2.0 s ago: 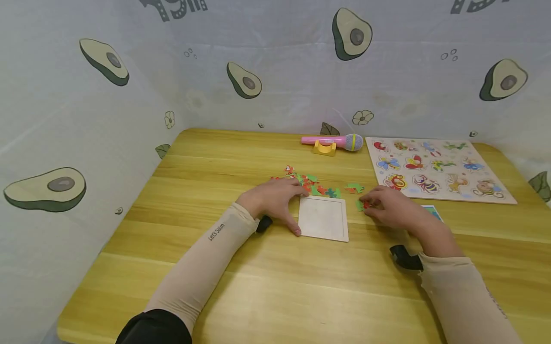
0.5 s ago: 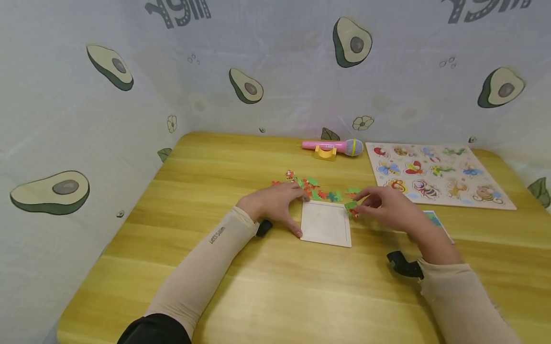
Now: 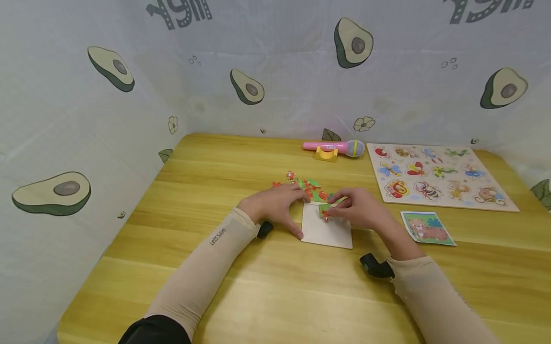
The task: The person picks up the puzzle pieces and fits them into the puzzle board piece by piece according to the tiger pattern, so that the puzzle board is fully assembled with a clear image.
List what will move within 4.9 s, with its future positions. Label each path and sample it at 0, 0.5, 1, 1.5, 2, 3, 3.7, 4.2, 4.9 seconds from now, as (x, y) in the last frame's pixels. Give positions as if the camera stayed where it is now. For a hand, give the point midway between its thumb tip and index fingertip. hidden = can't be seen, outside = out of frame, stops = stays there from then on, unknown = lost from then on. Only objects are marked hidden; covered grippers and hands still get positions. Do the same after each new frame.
green corner puzzle piece with tiger ear: (325, 210) (316, 209) stops
right hand: (339, 210) (329, 211) (327, 214) (327, 213) (327, 212) (344, 203) (370, 195) stops

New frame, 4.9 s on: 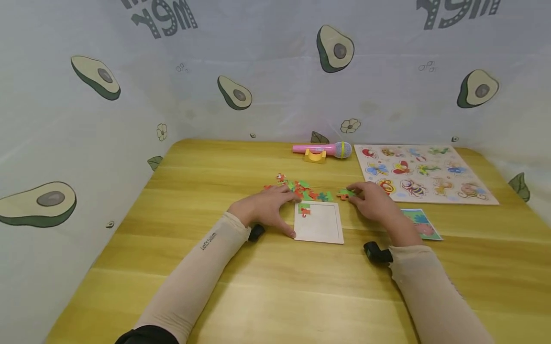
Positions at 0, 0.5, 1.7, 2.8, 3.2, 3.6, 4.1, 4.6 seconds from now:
light green edge puzzle piece with orange patch: (345, 194) (341, 195) (315, 210) stops
right hand: (359, 195) (355, 195) (330, 212) (328, 214) (327, 214) (327, 214) (335, 217) (340, 224)

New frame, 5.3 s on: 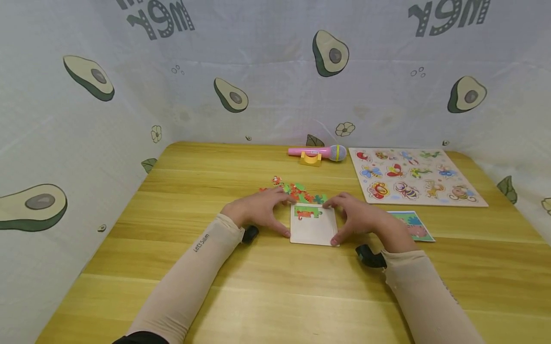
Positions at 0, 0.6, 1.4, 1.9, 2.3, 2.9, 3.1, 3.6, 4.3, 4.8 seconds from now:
corner puzzle piece with dark green leaves: (319, 199) (319, 199) (327, 198) (341, 199) (342, 199) (332, 203) (325, 213) stops
right hand: (337, 226) (336, 223) (341, 200) (351, 203) (353, 201) (343, 206) (338, 213) (336, 214) (333, 216) (332, 223)

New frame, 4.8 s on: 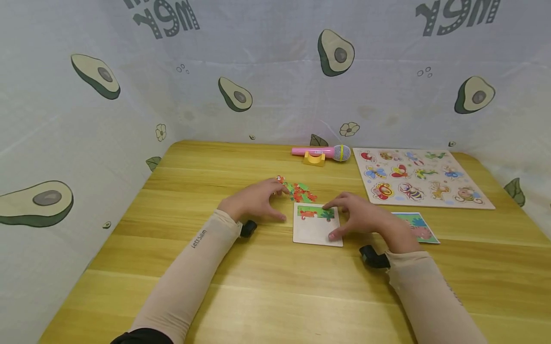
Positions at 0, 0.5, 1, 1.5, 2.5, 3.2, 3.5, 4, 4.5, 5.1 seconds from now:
tiger face puzzle piece: (281, 179) (281, 179) (281, 179) (281, 179) (280, 179) (281, 172) (290, 181) (305, 210) (306, 219) (307, 221)
left hand: (298, 208) (285, 195) (284, 193) (287, 186) (291, 181) (292, 174) (300, 181) (315, 211) (319, 217) (320, 220)

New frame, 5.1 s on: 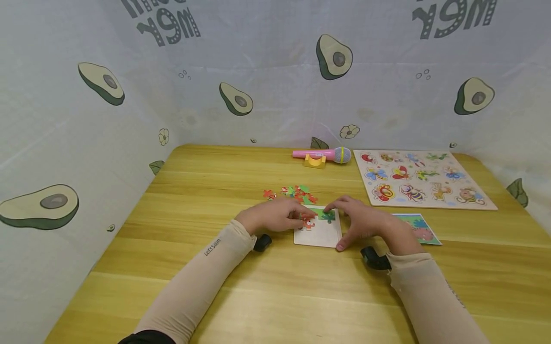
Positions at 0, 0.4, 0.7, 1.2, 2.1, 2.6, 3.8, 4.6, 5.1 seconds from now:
orange tiger body puzzle piece: (269, 194) (269, 194) (269, 194) (269, 194) (269, 194) (269, 195) (269, 200) (282, 203) (308, 220)
left hand: (321, 222) (319, 227) (319, 227) (315, 222) (280, 194) (281, 195) (281, 201) (295, 206) (323, 225)

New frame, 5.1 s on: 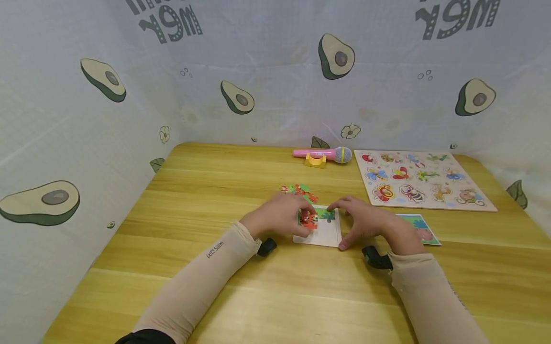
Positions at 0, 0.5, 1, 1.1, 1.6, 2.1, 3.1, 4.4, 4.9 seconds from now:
orange and green puzzle piece: (287, 189) (287, 189) (287, 189) (287, 189) (287, 189) (287, 189) (289, 189) (289, 198) (288, 201)
left hand: (323, 225) (329, 225) (327, 226) (326, 226) (328, 224) (327, 224) (305, 202) (299, 203) (296, 205)

